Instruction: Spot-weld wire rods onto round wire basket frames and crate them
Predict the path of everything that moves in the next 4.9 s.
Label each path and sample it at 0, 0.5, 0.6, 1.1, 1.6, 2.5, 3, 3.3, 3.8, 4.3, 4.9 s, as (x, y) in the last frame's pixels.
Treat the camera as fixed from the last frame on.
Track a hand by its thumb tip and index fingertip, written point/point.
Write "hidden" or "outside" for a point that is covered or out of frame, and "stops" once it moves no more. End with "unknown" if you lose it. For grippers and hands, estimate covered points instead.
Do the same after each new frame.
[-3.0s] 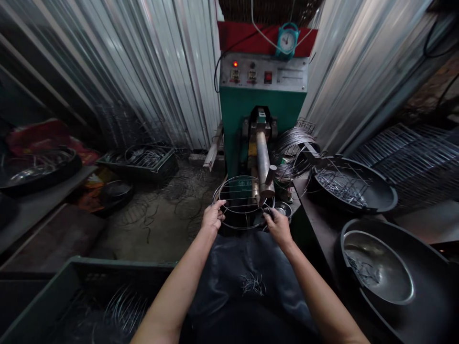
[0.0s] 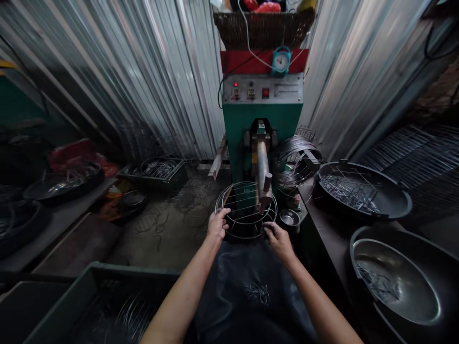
left hand: (230, 209)/(222, 212) (230, 206)/(222, 210) (231, 206)/(222, 210) (231, 206)/(224, 210) (223, 199)/(222, 207) (223, 216)/(216, 218) unknown
right hand: (265, 226)/(262, 225) (263, 222)/(261, 222) (264, 221)/(261, 221) (264, 218)/(262, 219) (286, 261)/(282, 257) (288, 269)/(288, 267) (284, 274)/(284, 270) (285, 274)/(287, 271) (265, 230)/(263, 228) (262, 228)/(259, 227) (260, 232)/(257, 232)

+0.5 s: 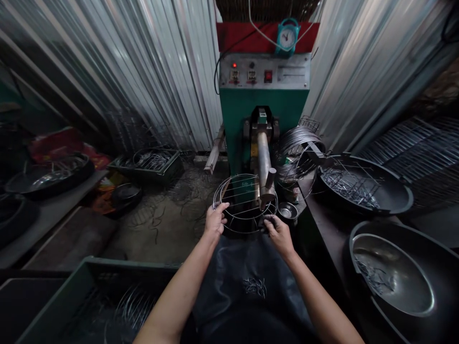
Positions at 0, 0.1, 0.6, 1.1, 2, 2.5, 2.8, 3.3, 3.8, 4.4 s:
round wire basket frame: (245, 203) (246, 203) (245, 205) (245, 206) (241, 212) (241, 211) (241, 210) stops
left hand: (230, 203)/(220, 206) (230, 202)/(221, 207) (230, 203)/(223, 207) (222, 195)/(220, 203) (222, 213)/(215, 215) unknown
right hand: (264, 220)/(262, 219) (265, 219)/(262, 218) (265, 216)/(262, 216) (287, 258)/(282, 254) (288, 266)/(288, 263) (284, 270)/(285, 267) (286, 270)/(287, 267) (267, 229)/(265, 227) (263, 226)/(260, 225) (261, 230)/(257, 229)

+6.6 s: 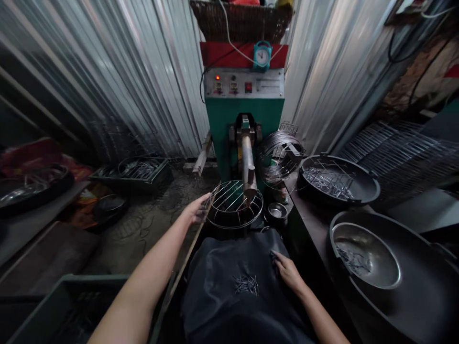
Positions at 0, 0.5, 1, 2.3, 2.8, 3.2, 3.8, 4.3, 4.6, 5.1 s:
right hand: (276, 260)/(271, 255) (272, 233)/(270, 232) (270, 246)/(266, 240) (263, 218)/(261, 217) (250, 217)/(249, 218) (250, 215)/(250, 215) (250, 211)/(250, 212) (252, 213)/(251, 213) (253, 210)/(251, 211) (276, 252)/(272, 250)

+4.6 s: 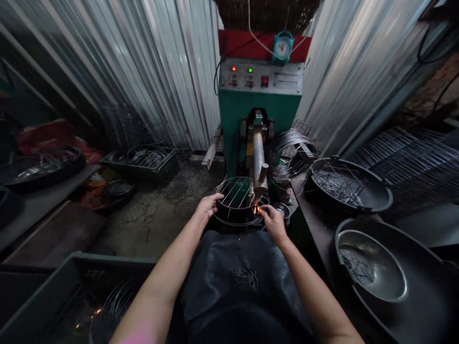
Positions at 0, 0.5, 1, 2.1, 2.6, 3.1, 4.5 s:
left hand: (224, 196)/(216, 198) (224, 189)/(221, 193) (216, 201)/(210, 203) (222, 197)/(215, 198) (224, 193)/(217, 195) (223, 194)/(217, 197) (224, 202)/(216, 204)
right hand: (260, 209)/(257, 209) (279, 252)/(275, 249) (281, 252)/(280, 252) (258, 216)/(256, 217) (257, 209)/(256, 210) (277, 228)/(273, 224) (267, 222)/(265, 218)

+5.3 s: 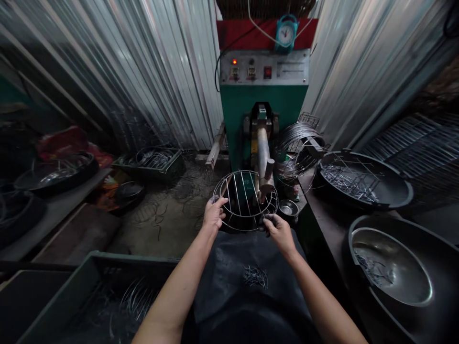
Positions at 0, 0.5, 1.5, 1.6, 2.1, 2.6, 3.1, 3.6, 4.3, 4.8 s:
left hand: (228, 199)/(219, 199) (228, 197)/(220, 200) (230, 195)/(224, 198) (227, 192)/(222, 198) (231, 188)/(224, 192) (224, 197)/(217, 200) (231, 196)/(225, 195) stops
right hand: (262, 219)/(262, 219) (262, 215)/(261, 215) (262, 208)/(261, 209) (268, 209)/(266, 208) (293, 256)/(289, 252) (278, 223)/(273, 217) (263, 217)/(259, 216) (263, 212)/(260, 212) (263, 209)/(260, 209) (287, 214)/(286, 210)

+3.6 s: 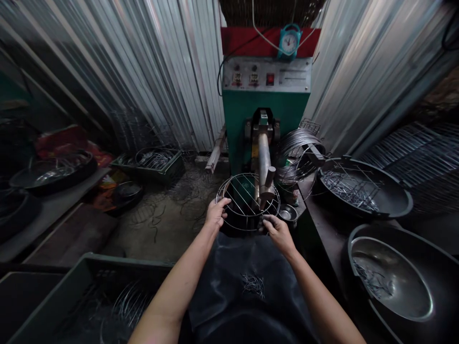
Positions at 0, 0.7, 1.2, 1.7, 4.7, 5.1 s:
left hand: (230, 199)/(225, 200) (231, 198)/(226, 201) (232, 199)/(225, 201) (232, 200)/(224, 202) (234, 194)/(229, 197) (224, 199)/(219, 207)
right hand: (262, 220)/(260, 219) (263, 216)/(260, 215) (286, 221)/(286, 217) (275, 208)/(276, 210) outside (319, 305)/(312, 296)

